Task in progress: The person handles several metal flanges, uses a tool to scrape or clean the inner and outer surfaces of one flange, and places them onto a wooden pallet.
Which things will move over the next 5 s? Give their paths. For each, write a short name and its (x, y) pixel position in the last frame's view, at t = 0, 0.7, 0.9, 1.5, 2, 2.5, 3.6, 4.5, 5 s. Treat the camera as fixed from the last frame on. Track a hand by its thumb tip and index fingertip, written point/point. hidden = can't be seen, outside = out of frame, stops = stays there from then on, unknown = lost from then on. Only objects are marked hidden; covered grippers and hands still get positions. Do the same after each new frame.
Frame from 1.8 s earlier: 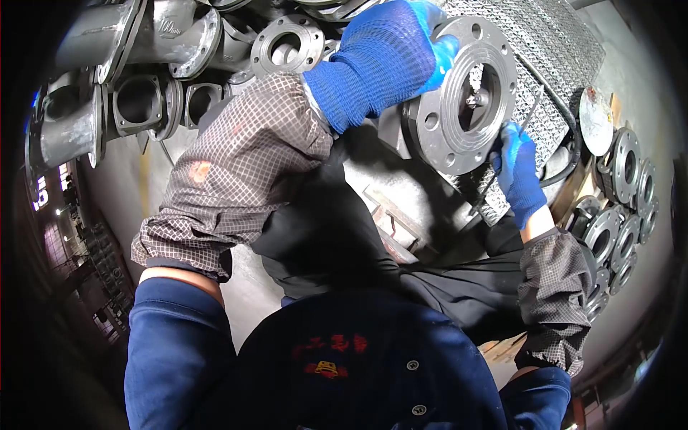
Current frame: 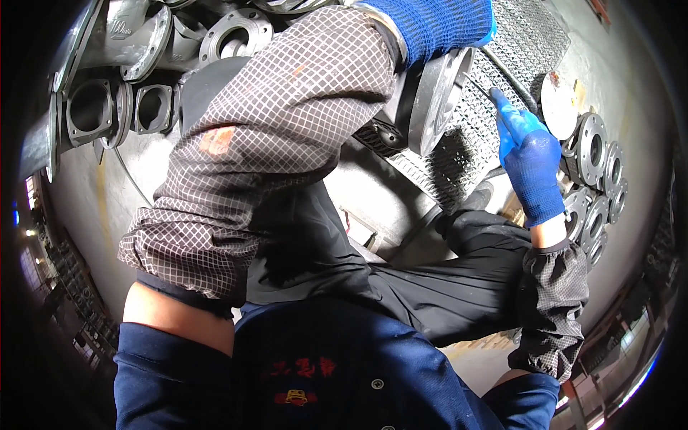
long thin metal scraper: (516, 120) (521, 135) (518, 138) (517, 121) (515, 120) (506, 126) (518, 149) (514, 141) (510, 146)
right hand: (504, 121)/(496, 94) (513, 126)/(491, 91) (513, 126)/(488, 94) (508, 120)/(497, 95) (506, 118)/(492, 90) (496, 128)/(484, 100) (497, 128)/(483, 113) (497, 123)/(478, 98) (489, 125)/(469, 97)

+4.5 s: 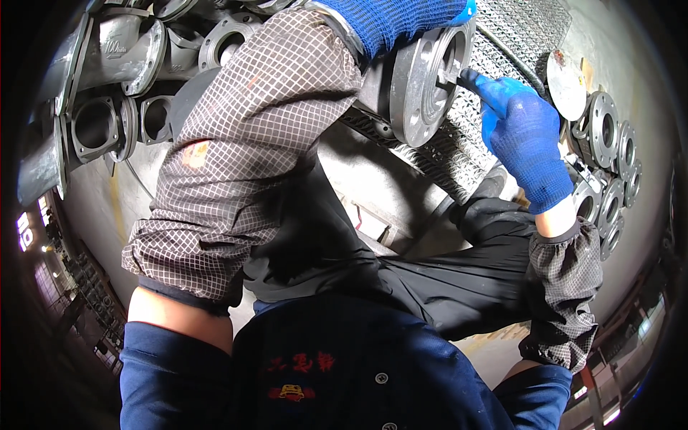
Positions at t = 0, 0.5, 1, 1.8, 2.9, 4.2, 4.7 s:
grey flanged metal valve body: (409, 82) (407, 81) (405, 82) (408, 83) (402, 82) (411, 55) (408, 56)
long thin metal scraper: (514, 120) (510, 126) (510, 127) (515, 126) (470, 96) (549, 151) (549, 154)
right hand: (494, 104)/(472, 79) (486, 106)/(461, 79) (481, 105)/(465, 81) (486, 100)/(476, 90) (447, 81)/(429, 69) (547, 145)/(556, 122) (547, 146)/(555, 128)

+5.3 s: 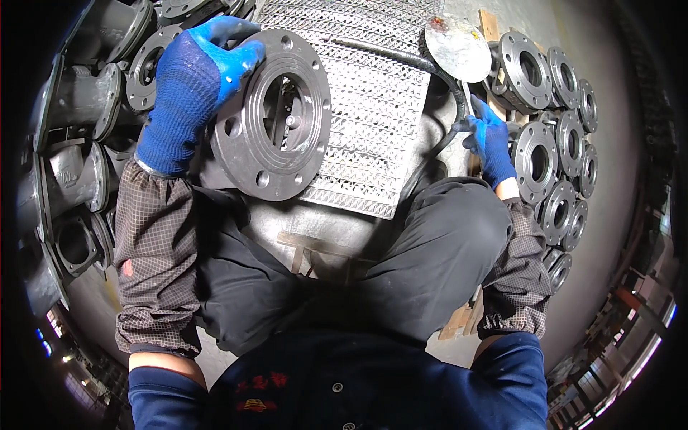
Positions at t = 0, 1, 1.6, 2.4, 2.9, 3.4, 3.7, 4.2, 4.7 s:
grey flanged metal valve body: (265, 116) (238, 134) (230, 143) (236, 140) stops
long thin metal scraper: (475, 127) (340, 100) (345, 98) (342, 97) (345, 93) (341, 97) (342, 88) stops
left hand: (261, 46)/(256, 27) (217, 58)/(219, 49) (224, 56)/(219, 53) (225, 64)/(213, 56) (233, 51)/(224, 49) (232, 60)/(221, 48) (238, 51)/(227, 47) stops
right hand: (469, 120)/(471, 100) (337, 93)/(296, 94) (310, 107)/(294, 107) (298, 111)/(282, 113) (309, 109)/(293, 113) (302, 108)/(285, 117) (306, 104)/(288, 114) stops

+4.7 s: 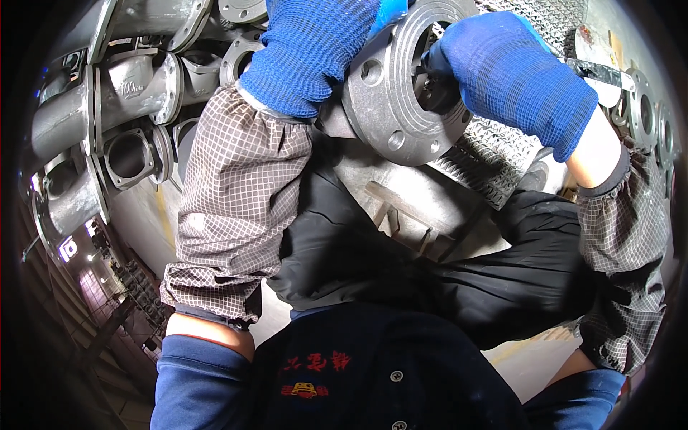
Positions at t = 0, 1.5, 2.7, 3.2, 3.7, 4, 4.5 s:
grey flanged metal valve body: (399, 80) (422, 91) (411, 91) (405, 96) (406, 91) (424, 94) (445, 93)
long thin metal scraper: (514, 62) (513, 127) (509, 136) (519, 114) (538, 106) (525, 116) (560, 125)
left hand: outside (477, 72)/(458, 103) (389, 15)/(371, 22) (342, 45)/(338, 48) (320, 49)/(328, 43) (374, 48)/(370, 48) (370, 48)/(368, 52)
right hand: (471, 61)/(445, 63) (502, 96)/(497, 105) (508, 84)/(492, 109) (503, 76)/(486, 93) (517, 73)/(503, 76) (523, 73)/(506, 88) (551, 80)/(537, 81)

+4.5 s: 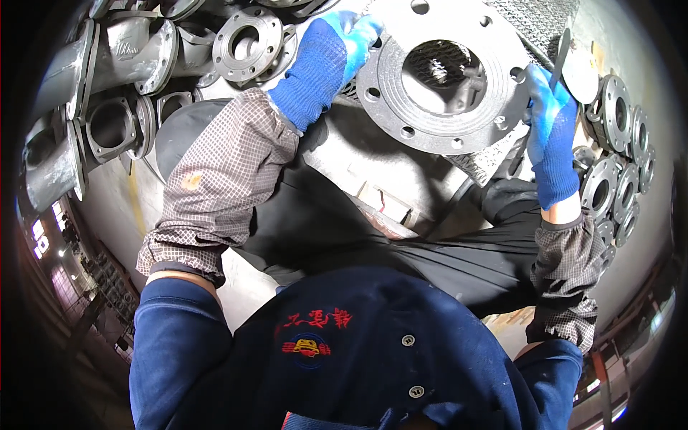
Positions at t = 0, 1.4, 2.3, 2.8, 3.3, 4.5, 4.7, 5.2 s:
grey flanged metal valve body: (441, 73) (446, 62) (391, 52) stops
long thin metal scraper: (542, 107) (516, 106) (467, 88) (462, 92) (449, 176) (388, 130) (386, 133) (385, 136)
left hand: (377, 27)/(371, 33) (419, 97)/(404, 29) (332, 41)/(362, 42) (313, 41)/(355, 48) (318, 23)/(359, 25) (319, 26)/(356, 26) stops
right hand: (535, 70)/(522, 70) (520, 70)/(500, 66) (454, 68)/(440, 55) (448, 64)/(440, 54) (437, 192)/(406, 160) (389, 117)/(379, 88) (383, 117)/(382, 82) (382, 123)/(380, 88)

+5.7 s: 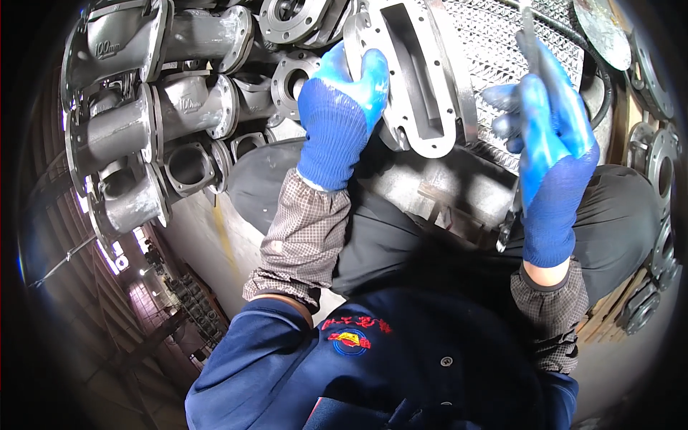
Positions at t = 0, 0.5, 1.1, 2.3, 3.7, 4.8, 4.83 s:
grey flanged metal valve body: (411, 73) (416, 73) (460, 121) (456, 128) (462, 131) (464, 116) (456, 115)
long thin metal scraper: (531, 102) (511, 103) (502, 186) (536, 215) (561, 160) (508, 191) (506, 189)
left hand: (381, 57)/(370, 54) (345, 69)/(381, 59) (425, 104)/(435, 79) (409, 86)/(434, 77) (428, 88)/(445, 96) (422, 116)/(425, 87) (410, 117)/(417, 90)
right hand: (537, 83)/(530, 45) (510, 69)/(509, 48) (525, 127)/(508, 107) (546, 194)/(544, 161) (553, 109)/(539, 100) (513, 166)/(514, 136) (510, 166)/(511, 136)

